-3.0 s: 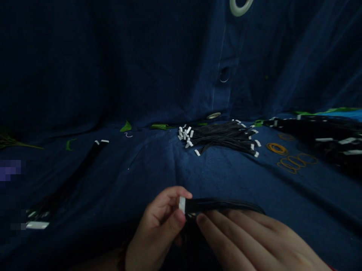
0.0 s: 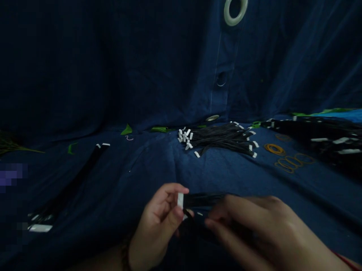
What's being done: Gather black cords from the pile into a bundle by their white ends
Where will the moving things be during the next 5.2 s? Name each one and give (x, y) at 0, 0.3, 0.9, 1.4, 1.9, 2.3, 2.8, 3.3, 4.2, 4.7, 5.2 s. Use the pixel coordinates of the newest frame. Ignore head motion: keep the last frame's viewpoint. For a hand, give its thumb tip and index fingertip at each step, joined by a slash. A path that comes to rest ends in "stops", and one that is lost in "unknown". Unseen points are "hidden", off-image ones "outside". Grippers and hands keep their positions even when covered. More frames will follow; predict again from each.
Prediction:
black cord bundle with white connectors: (206, 200) (207, 207) (211, 205) (213, 206) (214, 207) (211, 200) (287, 156) outside hidden hidden hidden
black cord bundle with white connectors: (76, 186) (76, 186) (76, 186) (76, 186) (76, 186) (76, 186) (76, 186) (76, 186) (15, 194) outside outside
left hand: (182, 206)/(183, 193) (191, 220)/(195, 203) (190, 220)/(192, 200) (192, 225)/(193, 202) (197, 227)/(200, 205) (196, 205)/(199, 193) (233, 204)/(229, 158) outside/(322, 249) unknown
right hand: (214, 221)/(210, 234) (218, 218)/(207, 228) (220, 229)/(213, 225) unknown

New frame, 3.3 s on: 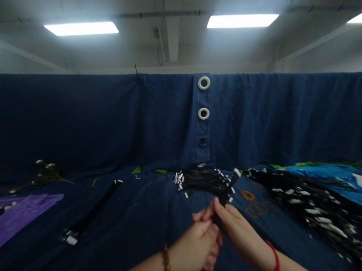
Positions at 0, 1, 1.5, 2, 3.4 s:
black cord bundle with white connectors: (96, 209) (70, 208) (52, 208) (74, 175) (168, 166)

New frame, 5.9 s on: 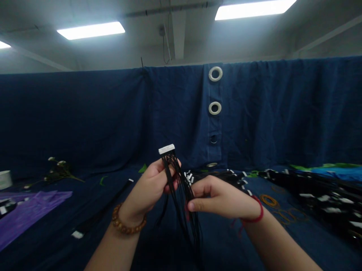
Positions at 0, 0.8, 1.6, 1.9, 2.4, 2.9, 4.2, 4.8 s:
black cord bundle with white connectors: (182, 199) (192, 208) (202, 192) (197, 194) (176, 180) (195, 194) (209, 228) (201, 193)
left hand: (181, 161)/(180, 170) (191, 181)/(193, 186) (194, 173)/(197, 167) (195, 166)/(196, 160) (168, 150)/(181, 145) (209, 191)/(201, 162) (199, 205)/(219, 205) (186, 164)/(191, 164)
right hand: (186, 210)/(190, 217) (186, 182)/(192, 185) (191, 167)/(191, 164) (189, 168)/(193, 159) (180, 188)/(182, 185) (178, 181)/(176, 184) (177, 204)/(183, 215) (185, 191)/(184, 167)

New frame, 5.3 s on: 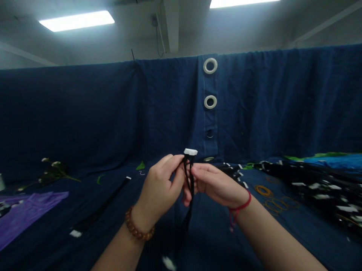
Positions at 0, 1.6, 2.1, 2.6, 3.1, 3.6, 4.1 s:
black cord bundle with white connectors: (190, 196) (230, 176) (209, 202) (251, 177) (212, 196) (246, 177) (211, 190)
left hand: (181, 166)/(188, 164) (176, 170)/(179, 165) (183, 172)/(182, 180) (170, 175)/(170, 175) (186, 174)/(191, 182) (169, 176)/(168, 175) (188, 181)/(197, 184)
right hand: (190, 169)/(185, 185) (229, 161)/(232, 180) (185, 172)/(191, 192) (267, 151)/(282, 187) (191, 170)/(199, 188) (261, 160)/(269, 193) (198, 165)/(201, 180)

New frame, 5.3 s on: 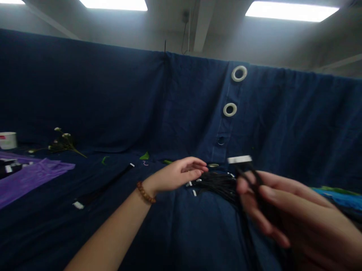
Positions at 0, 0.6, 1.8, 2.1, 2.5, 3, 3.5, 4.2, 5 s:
black cord bundle with white connectors: hidden (185, 153) (179, 205) (200, 211) (202, 211) (216, 204) (191, 246) (197, 241) (195, 240)
left hand: (199, 172)/(204, 168) (157, 134)/(161, 133) (175, 156)/(171, 165) (210, 179)/(205, 192) (211, 179)/(209, 191) (215, 204)/(206, 215) unknown

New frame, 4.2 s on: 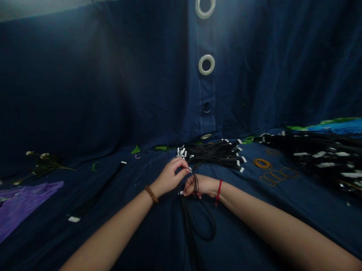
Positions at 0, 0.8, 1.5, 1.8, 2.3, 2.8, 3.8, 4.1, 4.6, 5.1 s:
black cord bundle with white connectors: (195, 217) (194, 216) (193, 214) (192, 214) (185, 214) (187, 214) (181, 215) (185, 216) (183, 215) (178, 205)
left hand: (189, 172)/(189, 175) (182, 200)/(186, 191) (184, 187)/(178, 193) (183, 184)/(180, 190) (179, 187)/(179, 190) (178, 186)/(180, 188) (182, 193)/(178, 198) (182, 190)/(181, 195) (182, 192)/(181, 192) (178, 190)/(183, 184)
right hand: (181, 191)/(180, 192) (182, 190)/(182, 192) (181, 189)/(181, 190) (181, 189)/(180, 190) (176, 187)/(176, 188) (178, 186)/(180, 190) (174, 195)/(182, 196) (177, 192)/(182, 195) (176, 194)/(185, 195) (201, 233)/(189, 232)

